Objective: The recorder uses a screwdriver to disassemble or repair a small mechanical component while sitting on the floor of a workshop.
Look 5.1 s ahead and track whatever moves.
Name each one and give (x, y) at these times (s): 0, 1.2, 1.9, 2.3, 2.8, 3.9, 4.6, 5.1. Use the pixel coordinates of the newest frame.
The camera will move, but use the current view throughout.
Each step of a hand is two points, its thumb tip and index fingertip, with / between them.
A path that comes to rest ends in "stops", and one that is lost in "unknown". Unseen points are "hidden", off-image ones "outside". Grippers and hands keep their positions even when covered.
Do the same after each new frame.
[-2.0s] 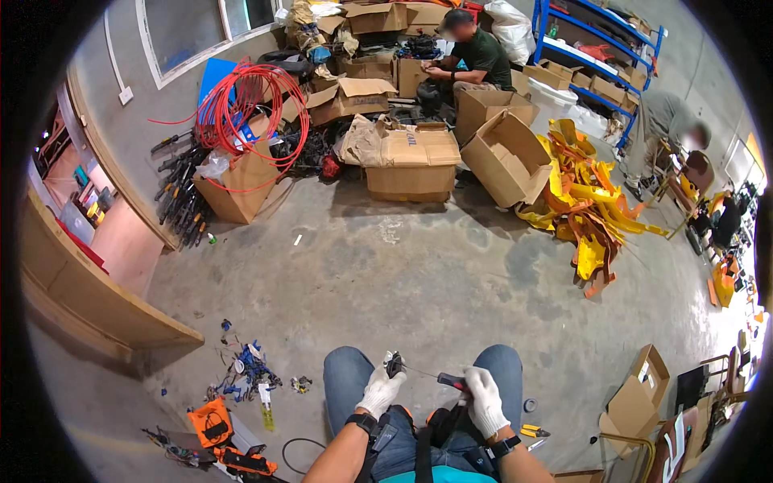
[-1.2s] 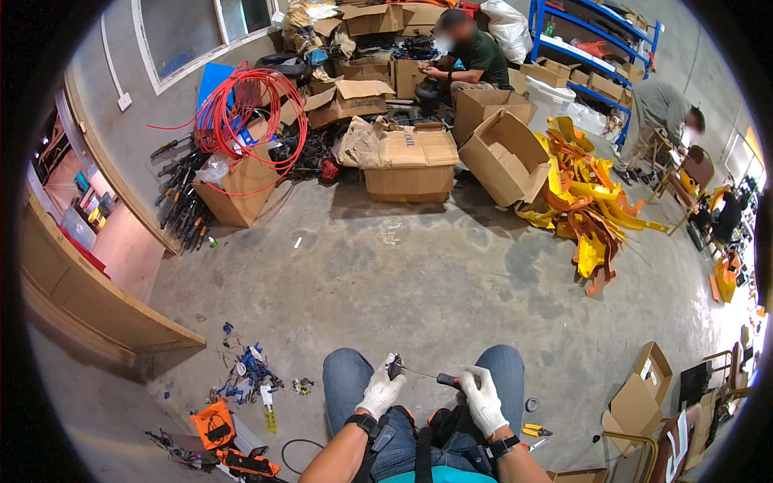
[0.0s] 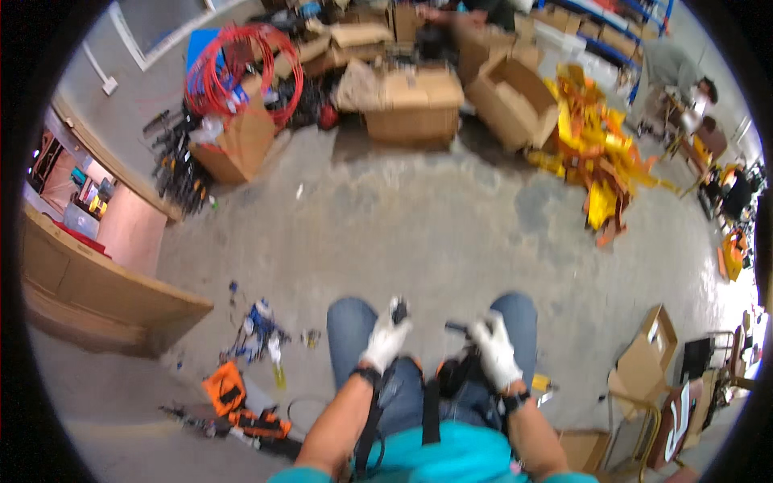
right hand: (476, 325)/(476, 324) (472, 321)/(477, 308) (466, 326)/(472, 311) (458, 325)/(463, 306) (460, 326)/(469, 303) (466, 327)/(472, 306) stops

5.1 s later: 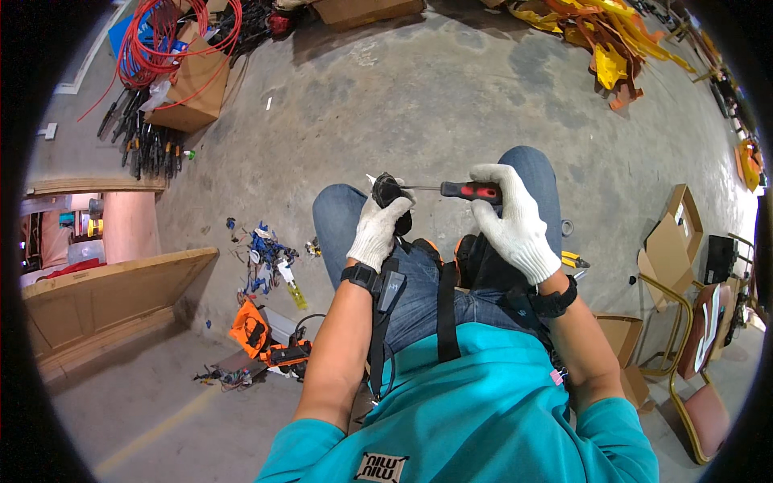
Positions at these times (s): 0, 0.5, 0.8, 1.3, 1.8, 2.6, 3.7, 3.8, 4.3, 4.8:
right hand: (474, 200)/(479, 171) (469, 201)/(474, 173) (470, 202)/(478, 173) (478, 189)/(485, 167) (473, 207)/(480, 186) (479, 196)/(481, 181) (487, 192)/(488, 179) (489, 191)/(489, 176) (488, 188)/(486, 178) (489, 195)/(487, 187)

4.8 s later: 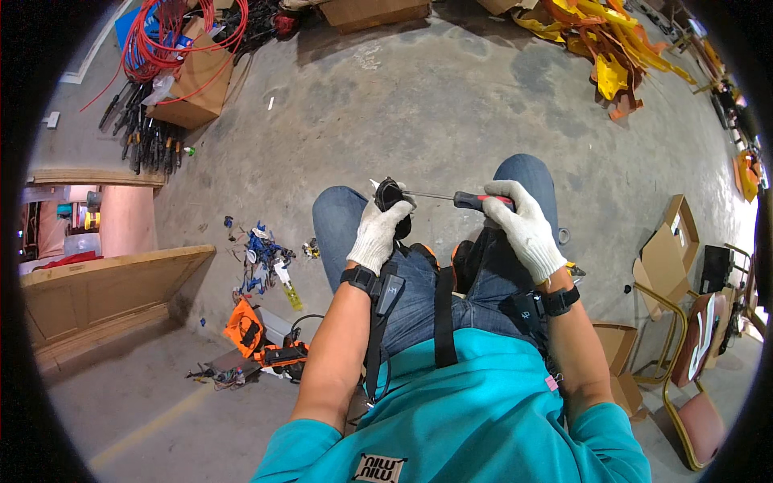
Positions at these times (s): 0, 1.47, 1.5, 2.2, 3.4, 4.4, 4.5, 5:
black and red screwdriver: (461, 199) (450, 179) (448, 180) (445, 188) (452, 190) stops
black oblong plastic component: (391, 198) (417, 203) (414, 205) (416, 212) (423, 208) (425, 209) (429, 204) (416, 208)
left hand: (406, 205)/(402, 188) (426, 217)/(428, 202) (426, 217)/(428, 202) (421, 230)/(420, 218) (431, 226)/(429, 214) (429, 225)/(429, 198) (434, 220)/(434, 207) (427, 217)/(426, 204)
right hand: (490, 201)/(488, 193) (431, 193)/(438, 206) (428, 194)/(435, 207) (427, 203)/(434, 212) (435, 206)/(441, 217) (438, 206)/(444, 217) (445, 199)/(444, 209) (436, 198)/(438, 208)

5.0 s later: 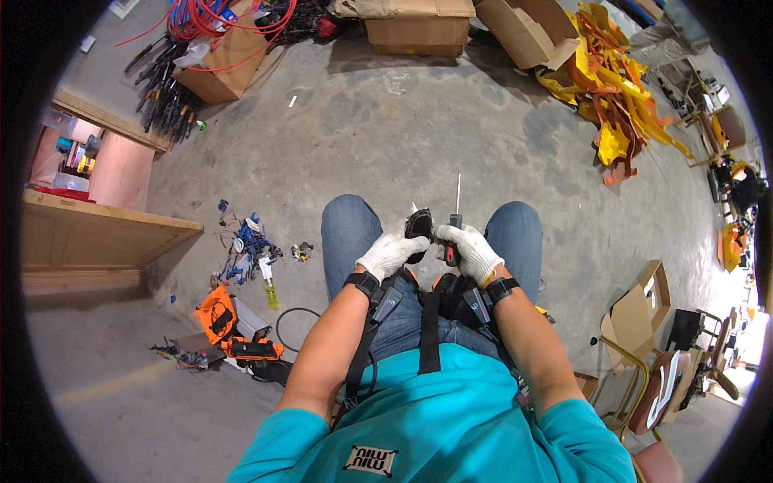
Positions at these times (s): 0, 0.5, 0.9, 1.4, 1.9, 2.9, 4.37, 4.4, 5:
black and red screwdriver: (457, 220) (449, 221) (443, 224) (437, 221) (427, 225) (415, 231) (442, 225) (438, 227) (454, 218)
right hand: (439, 226)/(437, 235) (432, 231)/(434, 243) (428, 233)/(430, 246) (424, 234)/(426, 240) (426, 237)/(427, 225) (423, 244)/(424, 231) (436, 237)/(440, 226) (435, 238)/(439, 226) (441, 218)/(437, 230)

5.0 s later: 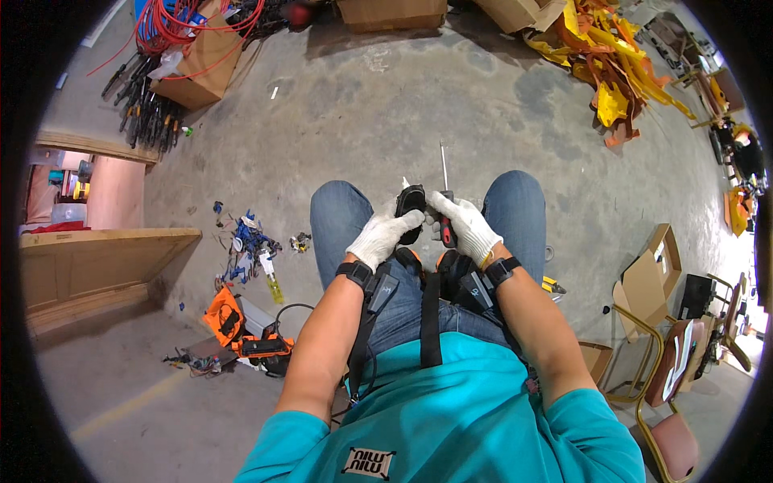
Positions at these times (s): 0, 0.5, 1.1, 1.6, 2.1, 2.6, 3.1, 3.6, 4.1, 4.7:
black and red screwdriver: (447, 196) (450, 191) (457, 203) (453, 218) (459, 218) (483, 193) (439, 213) (448, 214) (451, 212) (460, 228)
black oblong plastic component: (411, 210) (413, 206) (394, 197) (380, 207) (381, 208) (382, 203) (409, 205) (415, 202) (391, 202) (387, 201)
left hand: (418, 215)/(416, 208) (424, 213)/(425, 206) (400, 193)/(405, 194) (381, 197)/(388, 197) (386, 203)/(390, 202) (388, 191)/(394, 192) (402, 200)/(400, 204) (399, 189)/(417, 193) (358, 181)/(403, 183) (396, 211)/(399, 187)
right hand: (433, 197)/(431, 209) (431, 200)/(434, 209) (443, 214)/(446, 220) (440, 224)/(442, 230) (445, 221)/(447, 226) (469, 188)/(470, 193) (420, 223)/(423, 223) (428, 222)/(431, 223) (440, 225)/(441, 218) (480, 247)/(477, 228)

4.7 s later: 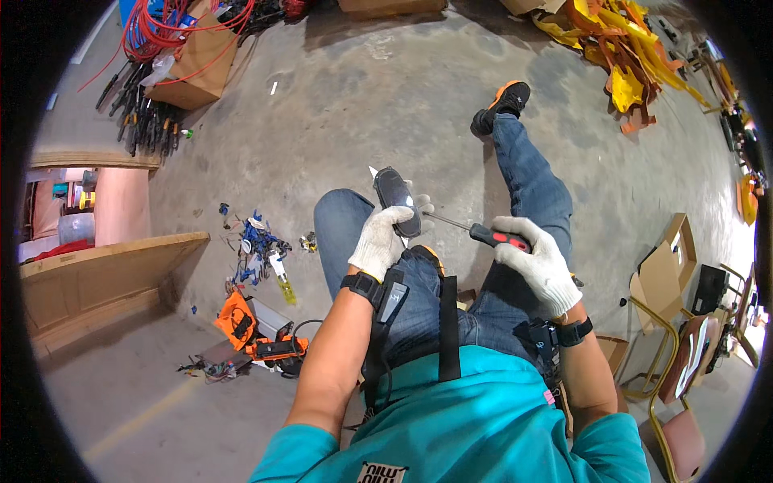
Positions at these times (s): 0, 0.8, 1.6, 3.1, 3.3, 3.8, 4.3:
black and red screwdriver: (477, 232) (476, 226) (468, 236) (464, 226) stops
left hand: (408, 213)/(410, 185) (409, 218)/(411, 184) (403, 187)/(416, 195) (380, 178)/(410, 197) (377, 179)/(407, 196) (375, 182)/(406, 198) (382, 188)/(411, 206)
right hand: (499, 253)/(496, 231) (503, 229)/(500, 221) (487, 234)/(495, 257) (490, 213)/(485, 224) (494, 212)/(487, 240) (493, 210)/(484, 235) (494, 215)/(486, 231)

